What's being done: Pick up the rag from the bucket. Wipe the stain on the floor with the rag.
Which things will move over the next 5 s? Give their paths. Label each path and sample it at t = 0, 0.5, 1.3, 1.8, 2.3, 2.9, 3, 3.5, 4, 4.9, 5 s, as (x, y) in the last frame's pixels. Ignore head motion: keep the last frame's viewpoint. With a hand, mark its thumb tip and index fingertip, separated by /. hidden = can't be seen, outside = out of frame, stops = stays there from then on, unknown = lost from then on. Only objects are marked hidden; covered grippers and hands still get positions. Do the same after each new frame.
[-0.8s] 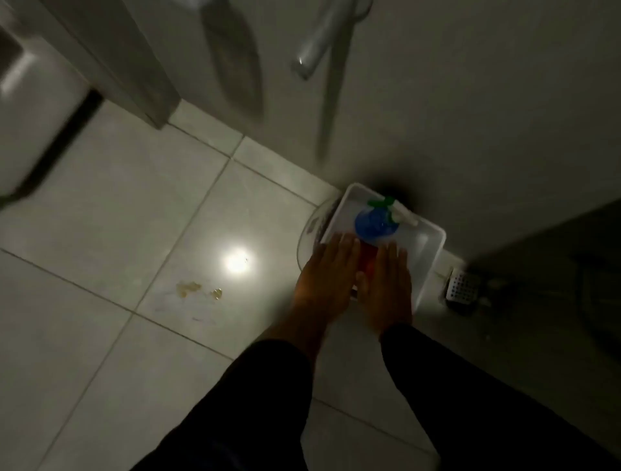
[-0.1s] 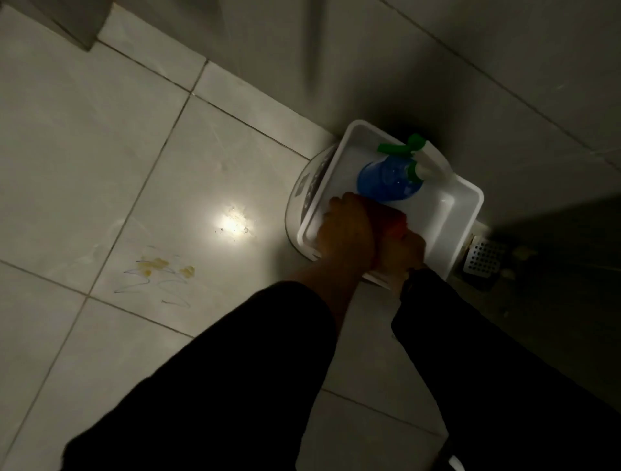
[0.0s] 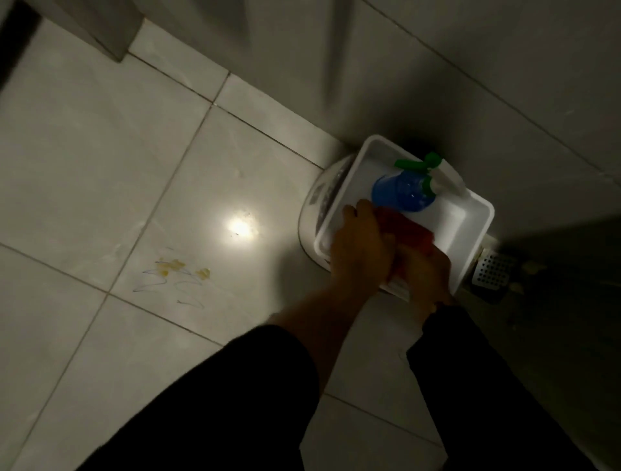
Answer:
red rag: (402, 236) (211, 336) (171, 245) (155, 287) (188, 276) (184, 256) (182, 308) (151, 219) (143, 310) (156, 275) (130, 258)
left hand: (388, 231)/(373, 215) (181, 329)/(174, 307) (141, 337)/(115, 325) stops
right hand: (390, 238)/(392, 230) (206, 324)/(208, 311) (168, 254)/(166, 223) (161, 299)/(151, 270) (182, 280)/(184, 251) (186, 275)/(190, 245) (185, 317)/(179, 293) (143, 231)/(146, 199) (151, 317)/(131, 299) (159, 283)/(141, 260) (143, 267)/(122, 243)

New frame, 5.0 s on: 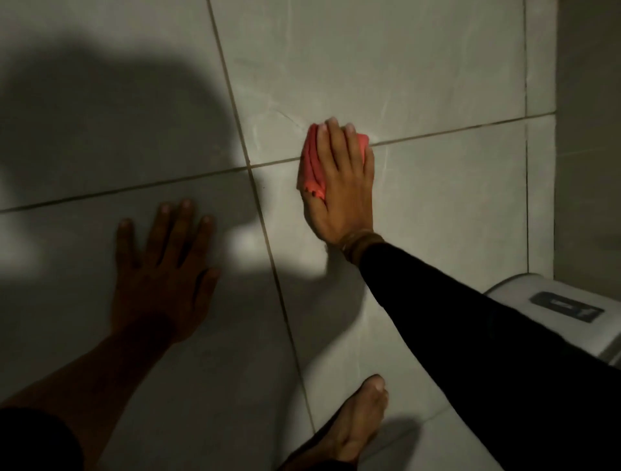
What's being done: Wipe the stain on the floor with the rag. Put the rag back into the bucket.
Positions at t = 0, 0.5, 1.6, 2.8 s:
red rag: (330, 158) (378, 179) (366, 281) outside
left hand: (209, 267)/(200, 215) (209, 268)/(198, 217) (209, 268)/(201, 218) outside
right hand: (313, 182)/(331, 130) (355, 194)/(378, 152) (342, 289)/(377, 264) outside

